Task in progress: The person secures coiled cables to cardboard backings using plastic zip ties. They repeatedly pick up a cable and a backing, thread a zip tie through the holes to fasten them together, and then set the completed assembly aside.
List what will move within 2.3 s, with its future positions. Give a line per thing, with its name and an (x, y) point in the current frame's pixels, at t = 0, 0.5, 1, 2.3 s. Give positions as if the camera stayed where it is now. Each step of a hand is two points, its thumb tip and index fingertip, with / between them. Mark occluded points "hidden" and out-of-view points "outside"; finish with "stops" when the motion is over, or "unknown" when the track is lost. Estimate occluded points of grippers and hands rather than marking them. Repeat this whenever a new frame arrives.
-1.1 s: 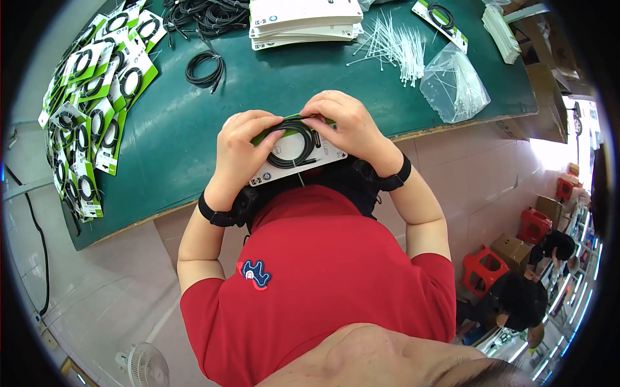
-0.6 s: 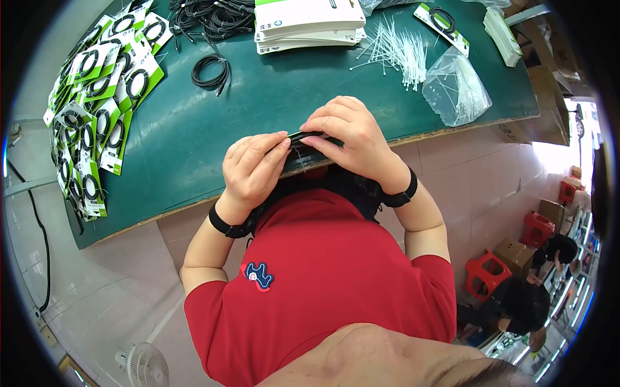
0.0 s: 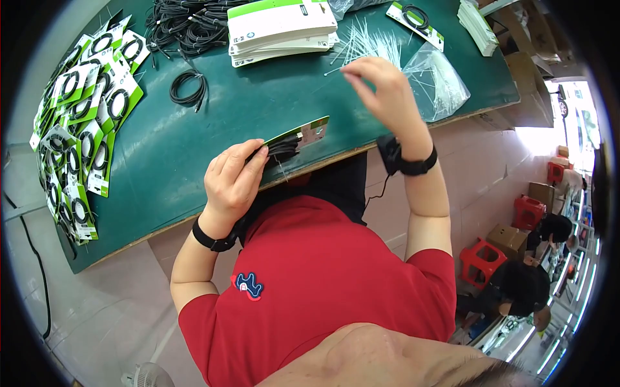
white plastic zip tie: (337, 70) (332, 67) (300, 95) (273, 150)
right hand: (349, 79)/(347, 73) (340, 61)/(344, 64) (314, 57)/(306, 61) (262, 133)/(264, 139)

